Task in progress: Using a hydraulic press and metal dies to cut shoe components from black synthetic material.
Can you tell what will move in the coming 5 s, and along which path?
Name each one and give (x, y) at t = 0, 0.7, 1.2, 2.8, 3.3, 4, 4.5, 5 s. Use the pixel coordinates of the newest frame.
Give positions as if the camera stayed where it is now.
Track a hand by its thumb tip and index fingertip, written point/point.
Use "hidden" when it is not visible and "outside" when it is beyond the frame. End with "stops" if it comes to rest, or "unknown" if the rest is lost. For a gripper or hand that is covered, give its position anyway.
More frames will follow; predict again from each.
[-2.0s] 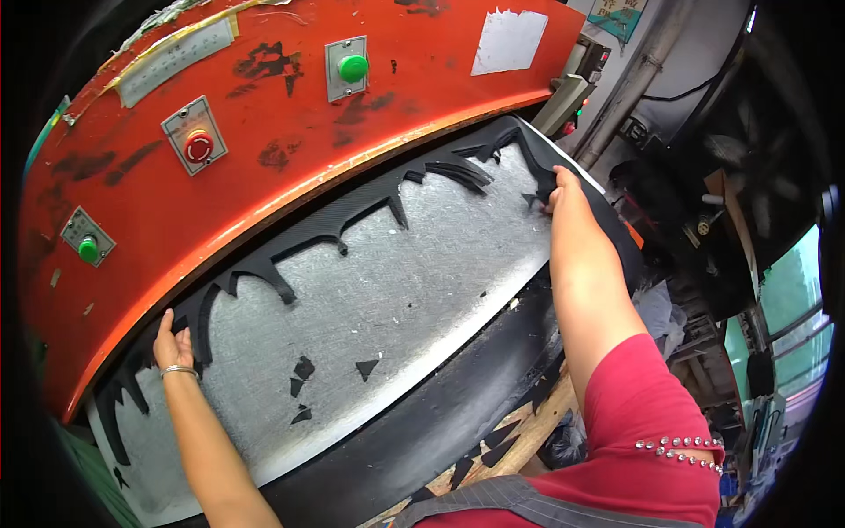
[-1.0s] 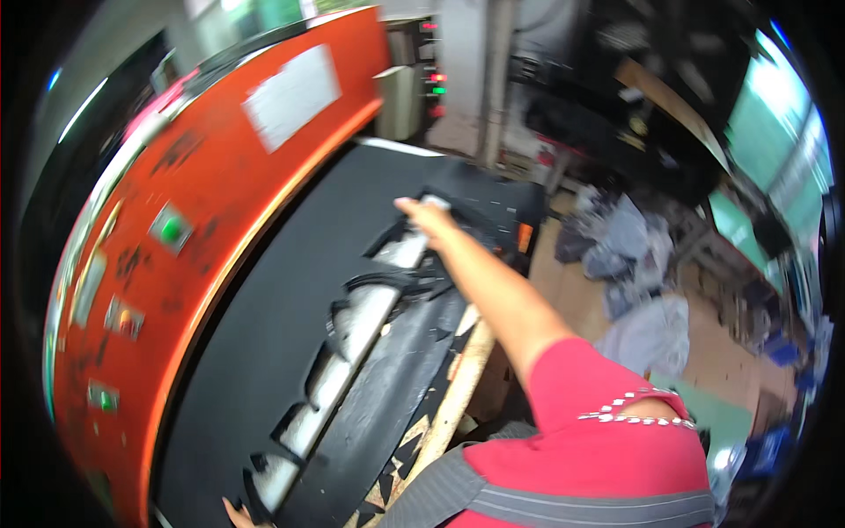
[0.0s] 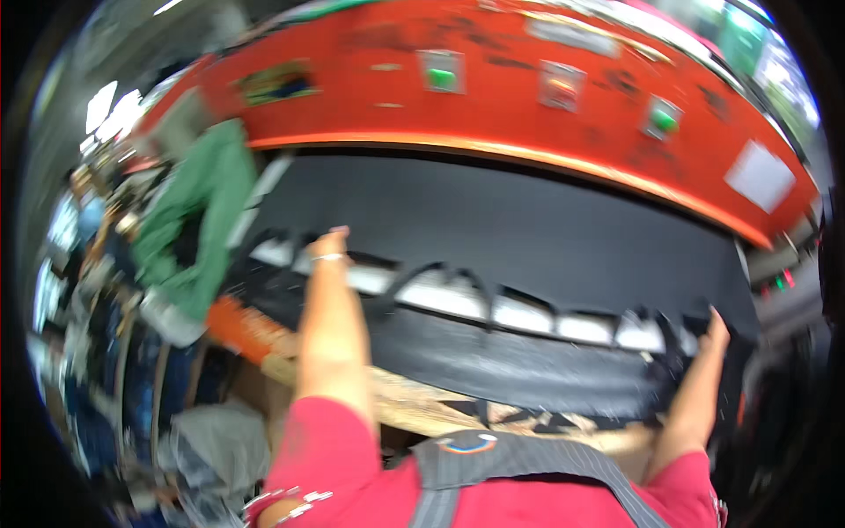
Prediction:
black synthetic material sheet: (508, 238) (542, 244) (549, 238) (473, 213) stops
metal cutting die: hidden hidden hidden hidden (415, 325) (387, 284) (387, 218) (345, 213)
left hand: (349, 241)/(336, 238) (360, 212)/(357, 226) (447, 241)/(447, 245) (407, 423)/(404, 421) (275, 458)/(282, 452) (218, 393)/(223, 388) (230, 212)/(231, 213) (246, 215)/(244, 208)
right hand: (710, 305)/(713, 302) (726, 315)/(720, 320) (687, 305)/(683, 307) unknown

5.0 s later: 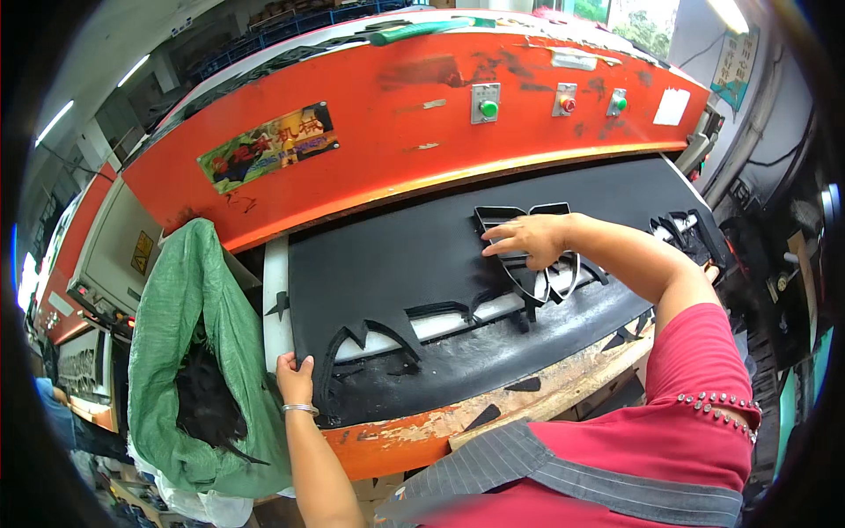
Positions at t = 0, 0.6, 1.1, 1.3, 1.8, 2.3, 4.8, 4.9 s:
metal cutting die: (528, 251) (384, 318) (330, 300) (332, 293) (312, 296) (319, 292) hidden (354, 239)
left hand: (309, 357)/(294, 352) (298, 381)/(283, 370) (294, 381)/(283, 371) (295, 377)/(286, 365) (296, 349)/(291, 349) (299, 345)/(294, 346) (525, 347)/(516, 355) (522, 338)/(511, 351)
right hand: (531, 259)/(491, 257) (399, 291)/(412, 277) (358, 285)/(372, 283) (362, 278)/(377, 277) (385, 331)/(375, 279) (387, 327)/(376, 275) (636, 60)/(638, 38) (615, 33)/(606, 15)

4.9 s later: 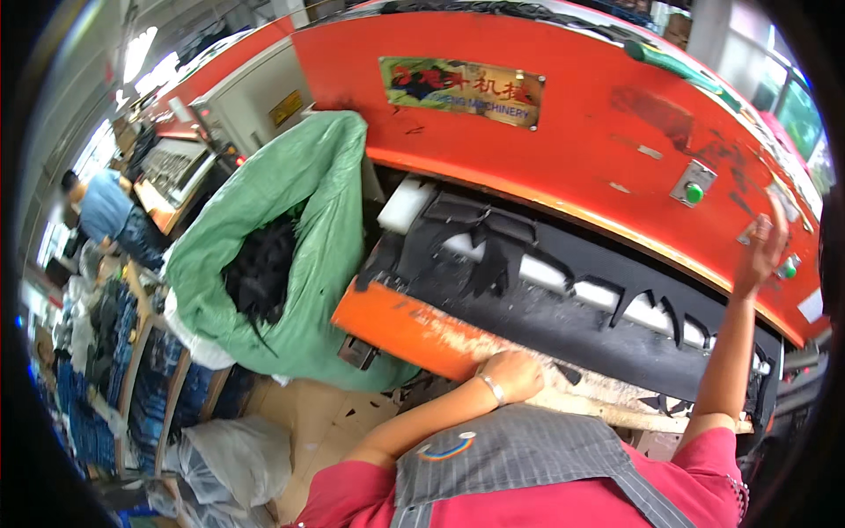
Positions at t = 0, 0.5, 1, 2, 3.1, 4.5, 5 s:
metal cutting die: (486, 220) (441, 256) (417, 244) (659, 350) (740, 335) stops
left hand: (540, 376)/(525, 379) (383, 277)/(378, 266) (377, 241)/(372, 237) (475, 298)/(474, 264) (771, 395)/(778, 381) (784, 393)/(787, 383) (784, 394)/(787, 384)
right hand: (765, 217)/(770, 197) (411, 239)/(395, 220) (403, 229)/(400, 215) (692, 379)/(687, 386) unknown

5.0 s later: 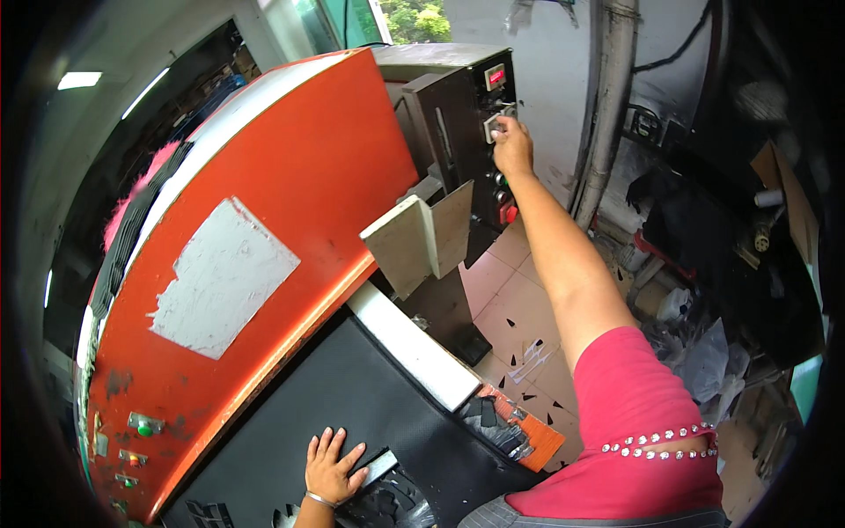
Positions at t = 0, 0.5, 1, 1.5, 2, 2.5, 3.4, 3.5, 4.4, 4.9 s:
metal cutting die: (209, 516) (209, 516) (209, 516) (194, 491) (204, 465) (180, 514) (179, 495) (178, 493) (171, 477) (172, 480)
left hand: (367, 471)/(362, 448) (311, 413)/(308, 394) (287, 517)/(278, 509) outside (228, 517)/(225, 513) (197, 493)/(200, 489) (170, 501)/(168, 499) (173, 497)/(171, 494) unknown
right hand: (492, 132)/(494, 121) (289, 260)/(286, 240) (218, 447)/(209, 437) (223, 459)/(218, 445) (235, 426)/(217, 416) (203, 481)/(202, 481) (203, 484)/(204, 481) (203, 481)/(203, 478) (194, 457)/(194, 452) (206, 472)/(196, 451)

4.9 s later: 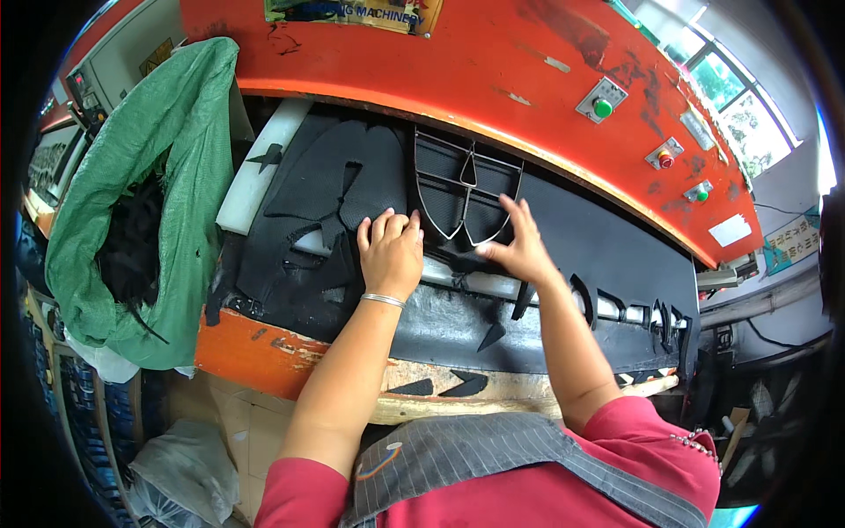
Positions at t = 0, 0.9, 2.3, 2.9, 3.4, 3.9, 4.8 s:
metal cutting die: (465, 187) (471, 197) hidden hidden (487, 188) (461, 198) (621, 252)
left hand: (419, 233)/(416, 213) (413, 230)/(410, 211) (488, 280)/(476, 282) (470, 283)/(454, 285) (455, 243)/(453, 235) (472, 206)/(443, 181) (494, 237)/(492, 212)
right hand: (476, 245)/(505, 195) (451, 255)/(485, 233) (616, 264)/(623, 247) (490, 321)/(499, 292) (456, 177)/(439, 160) (416, 143)/(404, 141) (614, 220)/(622, 227)

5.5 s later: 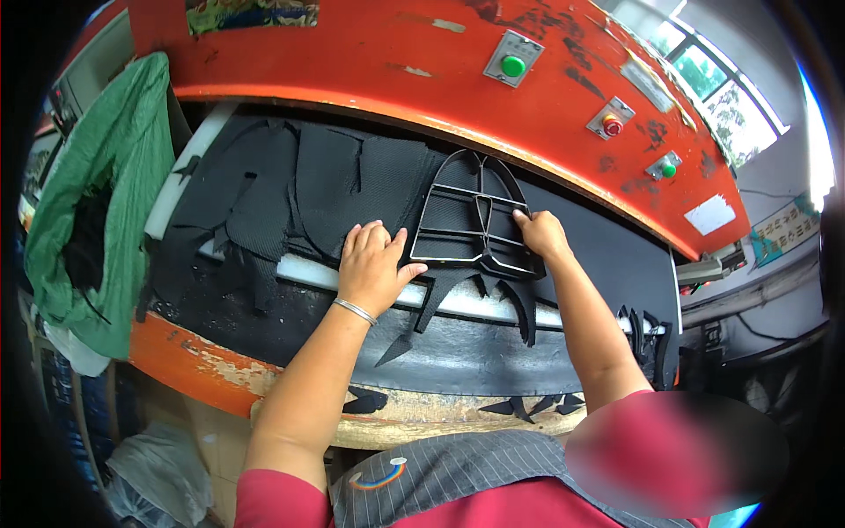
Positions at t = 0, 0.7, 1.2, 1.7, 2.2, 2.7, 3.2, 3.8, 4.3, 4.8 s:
black synthetic material sheet: (456, 224) (456, 224) (456, 224) (466, 249) (484, 231) stops
metal cutting die: (478, 218) (468, 217) (483, 216) (583, 221) (583, 221) (583, 221) (583, 221) (477, 218) (468, 219) (473, 205)
white cutting board: (462, 301) (462, 301) (462, 301) (495, 270) (476, 278) (461, 284) (449, 289) stops
left hand: (419, 269)/(401, 231) (424, 258)/(413, 233) (401, 254)/(393, 228) (413, 216)/(405, 190) (487, 193)/(455, 208) (415, 345)/(403, 339) (402, 313)/(388, 314) (412, 228)/(406, 224) (390, 272)/(388, 257) (399, 251)/(397, 239)
right hand: (514, 213)/(527, 229) (517, 283)/(538, 231) (502, 280)/(524, 227) (599, 256)/(621, 231) (691, 221)/(704, 215) (469, 367)/(480, 336) (479, 380)/(480, 351) (432, 208)/(402, 178) (424, 209)/(400, 168) (419, 205)/(388, 170)

